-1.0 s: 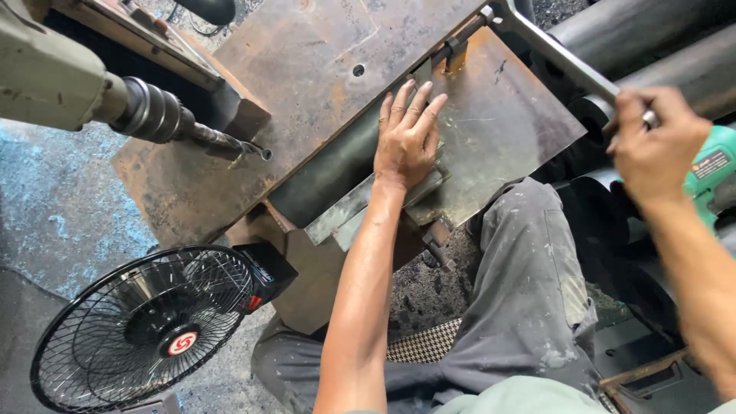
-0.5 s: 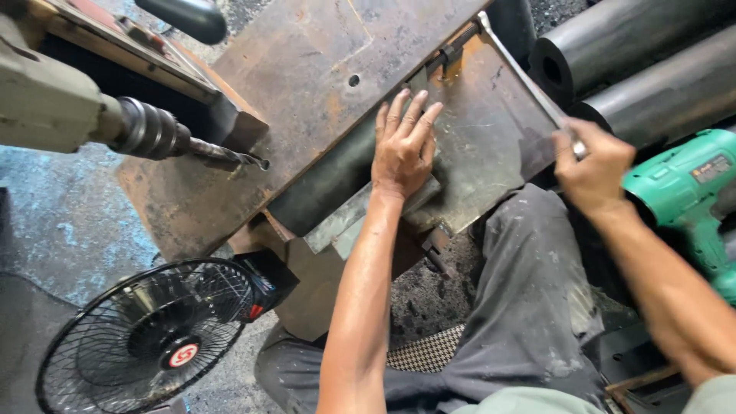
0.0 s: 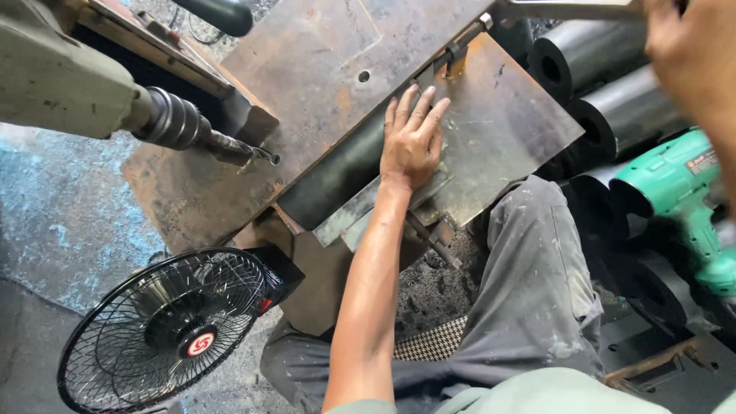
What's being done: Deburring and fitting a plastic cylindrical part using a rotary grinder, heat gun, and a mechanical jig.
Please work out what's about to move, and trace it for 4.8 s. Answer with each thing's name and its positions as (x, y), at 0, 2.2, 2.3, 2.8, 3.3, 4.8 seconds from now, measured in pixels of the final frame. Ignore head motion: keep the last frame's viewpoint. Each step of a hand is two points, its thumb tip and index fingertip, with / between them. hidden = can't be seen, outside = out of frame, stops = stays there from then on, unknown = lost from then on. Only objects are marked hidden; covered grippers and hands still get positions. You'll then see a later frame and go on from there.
steel combination wrench: (581, 8) hidden hidden (541, 78) (519, 115) hidden
right hand: (673, 30)/(666, 28) (642, 11)/(657, 2) (642, 30)/(655, 23) (570, 124)/(582, 120) (547, 166)/(543, 168) (626, 50)/(648, 70)

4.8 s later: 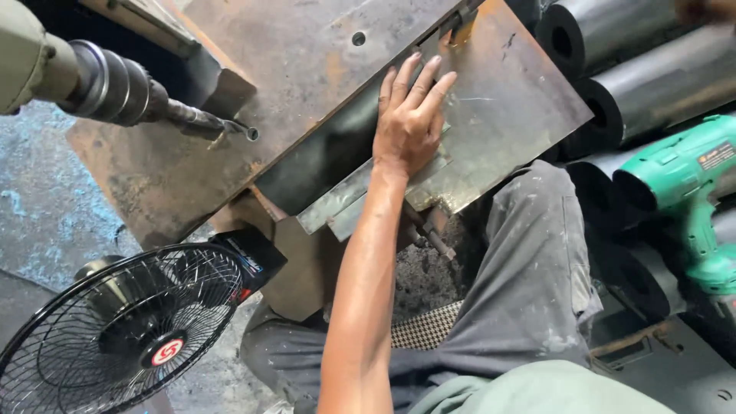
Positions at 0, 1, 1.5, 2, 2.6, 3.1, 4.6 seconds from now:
steel combination wrench: hidden (535, 48) (536, 46) (538, 43) (560, 26) outside outside
right hand: (647, 30)/(665, 54) (558, 96)/(565, 111) (643, 40)/(650, 19) (566, 92)/(575, 110) (596, 71)/(612, 80) (614, 40)/(643, 54) outside

